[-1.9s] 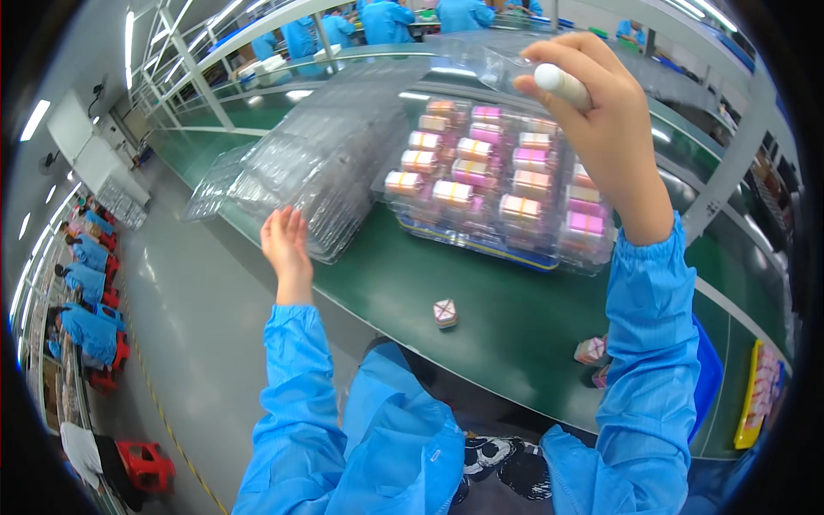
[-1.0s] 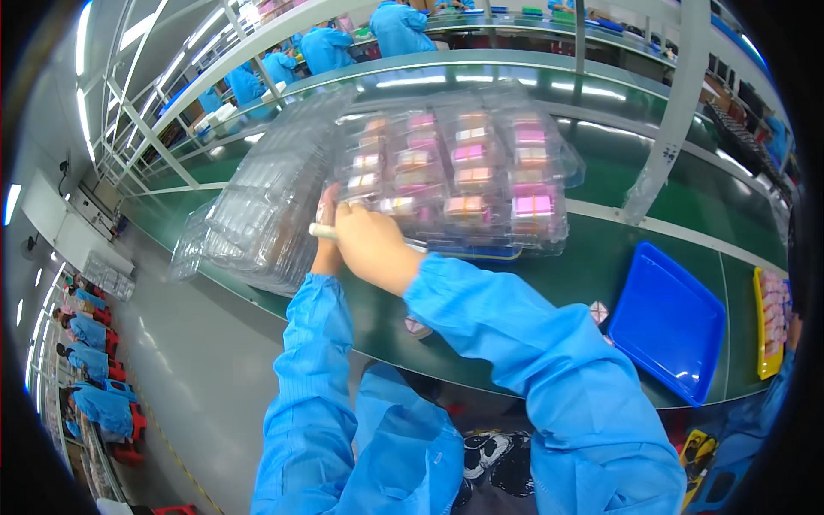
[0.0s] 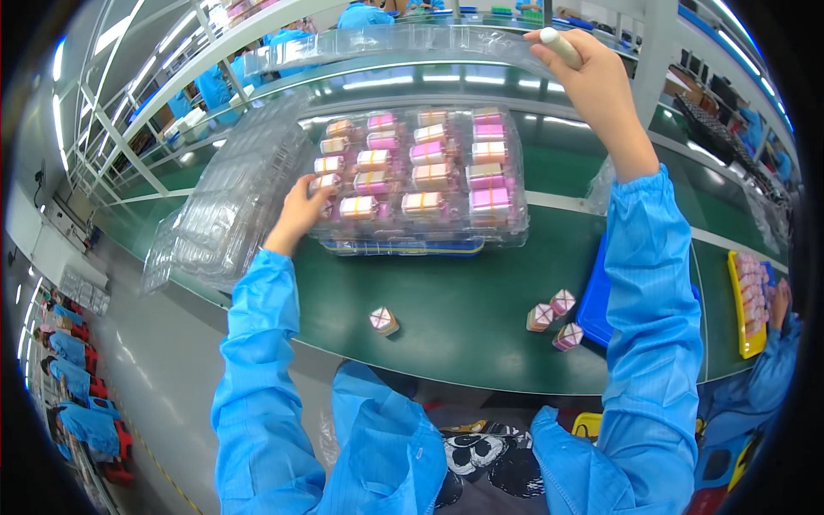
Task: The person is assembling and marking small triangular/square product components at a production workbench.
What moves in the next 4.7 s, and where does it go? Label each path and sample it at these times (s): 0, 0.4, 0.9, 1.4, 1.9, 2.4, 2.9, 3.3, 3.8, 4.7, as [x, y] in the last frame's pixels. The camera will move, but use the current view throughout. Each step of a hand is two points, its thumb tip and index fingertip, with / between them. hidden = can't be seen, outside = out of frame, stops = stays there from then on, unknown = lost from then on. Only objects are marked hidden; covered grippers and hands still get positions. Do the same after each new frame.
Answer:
clear plastic blister tray: [393, 46] [399, 129] [419, 159] [410, 167] [419, 165] stops
white-handled tool with metal head: [563, 49] [468, 141] [464, 207] [631, 293] [610, 352] [565, 324] [568, 303] [626, 257] [503, 129] [599, 174]
pink and white banded block: [384, 321] [384, 321] [384, 321] [384, 321] [393, 314] [527, 320] [438, 251] hidden hidden hidden
pink and white banded block: [539, 317] [539, 317] [539, 317] [539, 317] [539, 317] [550, 314] [476, 245] [437, 156] [449, 160] [451, 143]
pink and white banded block: [561, 303] [561, 303] [561, 303] [561, 303] [561, 303] [564, 297] [564, 302] [582, 234] [488, 148] [505, 152]
pink and white banded block: [568, 336] [568, 336] [568, 336] [568, 336] [568, 336] [566, 334] [557, 327] [582, 272] [488, 170] [492, 192]
left hand: [323, 180]/[316, 174] [281, 189]/[287, 179] [291, 185]/[294, 184] [269, 200]/[272, 200] [412, 325]/[393, 297] [540, 335]/[535, 303] [457, 267]/[450, 226] [434, 166]/[436, 133] [455, 223]/[443, 168] [473, 210]/[468, 174]
right hand: [533, 49]/[535, 39] [476, 153]/[464, 141] [472, 206]/[456, 194] [583, 292]/[578, 268] [578, 340]/[580, 321] [552, 341]/[571, 290] [560, 310]/[571, 287] [590, 245]/[594, 219] [484, 140]/[492, 136] [576, 175]/[579, 165]

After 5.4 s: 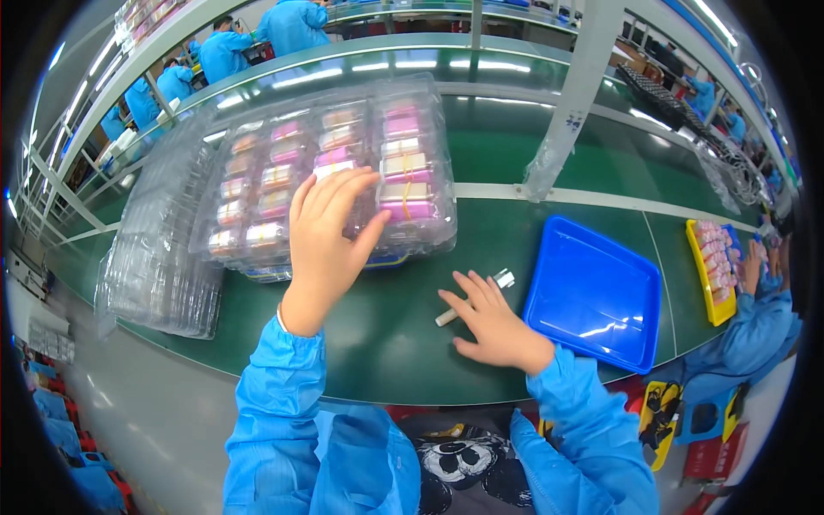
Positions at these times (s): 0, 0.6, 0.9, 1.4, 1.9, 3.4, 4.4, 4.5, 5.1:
left hand: [380, 212]/[373, 181] [372, 222]/[363, 181] [386, 197]/[382, 182] [380, 193]/[378, 187] [383, 233]/[384, 192] [352, 216]/[335, 176] [418, 218]/[409, 146] [414, 222]/[404, 148] [406, 351]/[404, 331]
right hand: [459, 342]/[443, 297] [485, 347]/[483, 340] [488, 344]/[484, 340] [491, 342]/[486, 339] [492, 341]/[488, 339] [491, 339]/[485, 339] [485, 341]/[481, 338] [482, 342]/[479, 339] [696, 296]/[701, 289]

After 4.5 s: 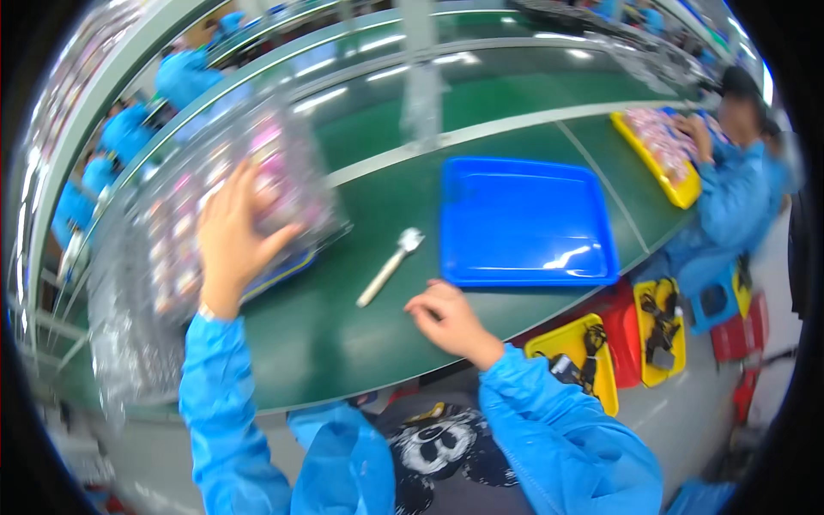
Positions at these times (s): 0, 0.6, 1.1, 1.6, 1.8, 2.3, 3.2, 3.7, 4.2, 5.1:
yellow tray of blocks: [658, 153] [658, 153] [651, 152] [654, 154] [657, 154] [654, 153] [659, 149] [640, 157] [537, 214] [518, 215]
left hand: [295, 224]/[258, 163] [346, 344]/[334, 326] [348, 358]/[344, 350] [349, 358]/[345, 353] [348, 359]/[344, 354] [342, 358]/[337, 352] [343, 357]/[338, 351] [348, 359]/[346, 355] [355, 355]/[353, 354] [489, 279]/[464, 226]
right hand: [417, 310]/[413, 309] [644, 183]/[648, 175] [674, 210]/[676, 207] [677, 208]/[679, 212] [679, 202]/[680, 202] [678, 198]/[681, 196] [683, 185]/[686, 178] [678, 225]/[677, 209] [631, 237]/[619, 212] [598, 219]/[613, 188]

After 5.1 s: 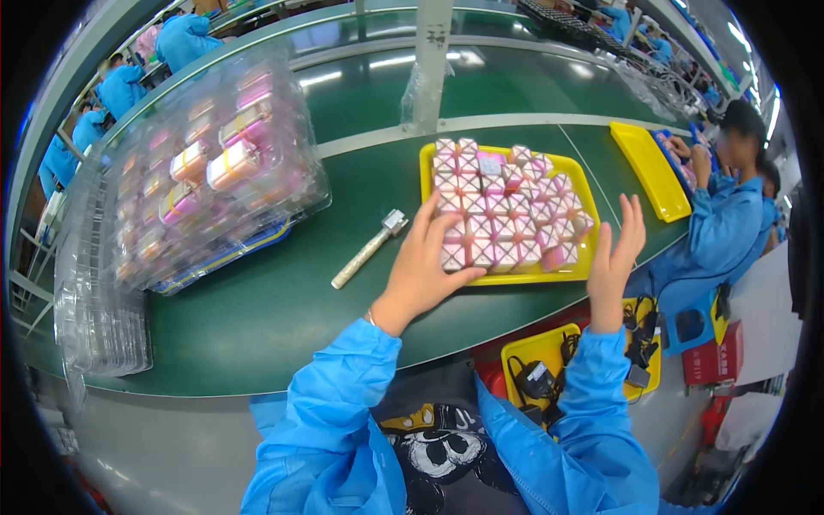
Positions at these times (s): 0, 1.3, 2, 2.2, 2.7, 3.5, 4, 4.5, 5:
pair of pink and white blocks: [452, 245] [334, 326] [268, 311] stops
large bunch of pink and white blocks: [505, 241] [505, 241] [505, 241] [505, 241] [488, 229] [497, 234] stops
left hand: [477, 274]/[458, 214] [375, 340]/[323, 286] [352, 323]/[264, 280] [474, 308]/[439, 215] [501, 265]/[484, 199] [496, 269]/[492, 197] [491, 269]/[497, 204] [492, 267]/[496, 204] [498, 265]/[497, 206]
right hand: [597, 226]/[616, 196] [474, 254]/[476, 217] [536, 240]/[559, 200] [524, 246]/[541, 211] [509, 243]/[521, 214] [503, 279]/[518, 207] [505, 274]/[506, 209] [505, 265]/[505, 209] [508, 265]/[505, 212]

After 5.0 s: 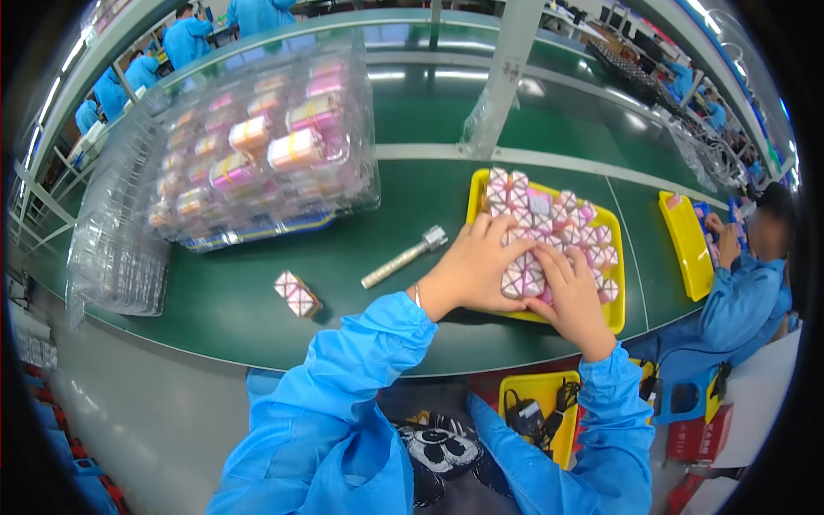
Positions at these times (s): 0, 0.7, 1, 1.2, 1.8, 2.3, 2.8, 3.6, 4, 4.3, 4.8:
white-handled tool with metal head: [404, 259] [404, 259] [404, 259] [404, 259] [404, 259] [404, 259] [404, 259] [404, 259] [404, 259] [404, 259] [379, 228]
large bunch of pink and white blocks: [524, 267] [507, 269] [388, 274] [353, 287] [295, 289] [306, 278] stops
small bunch of pink and white blocks: [507, 192] [507, 192] [507, 192] [507, 192] [507, 192] [507, 192] [507, 192] [503, 210] [470, 191] [400, 265] [401, 262]
pink and white banded block: hidden hidden hidden hidden hidden hidden [352, 320] hidden hidden hidden [336, 310]
left hand: [519, 299]/[531, 242] [501, 301]/[513, 242] [391, 308]/[394, 244] [358, 321]/[357, 260] [309, 319]/[306, 264] [317, 311]/[308, 246] [329, 324]/[305, 268] [389, 307]/[381, 282] [369, 308]/[369, 294] [370, 302]/[368, 286] [360, 333]/[324, 301]
right hand: [529, 301]/[537, 249] [521, 298]/[521, 249] [420, 302]/[409, 248] [378, 315]/[367, 264] [325, 318]/[313, 271] [328, 319]/[323, 259] [488, 217]/[502, 154] [499, 237]/[485, 199] [470, 235]/[451, 180] [405, 301]/[379, 253] [423, 213]/[402, 205]

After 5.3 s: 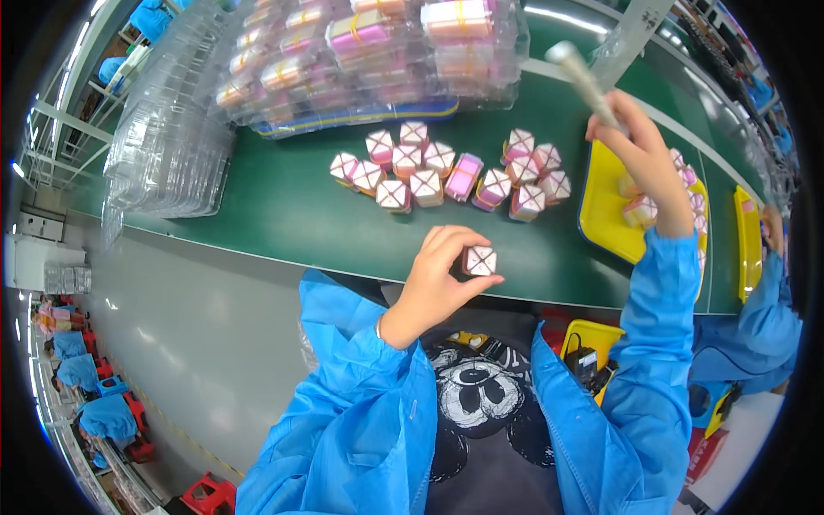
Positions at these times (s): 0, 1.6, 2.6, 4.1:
white-handled tool with metal head: [592, 93] [512, 255] [579, 266] [543, 234]
pink and white banded block: [479, 261] [475, 261] [455, 272] hidden
pink and white banded block: [492, 189] [492, 189] [492, 189] [487, 252]
left hand: [493, 277]/[479, 239] [496, 272]/[475, 246] [395, 234]/[464, 237] [500, 271]/[494, 233]
right hand: [594, 133]/[590, 118] [473, 241]/[486, 262] [562, 212]/[551, 223] [558, 197]/[524, 202]

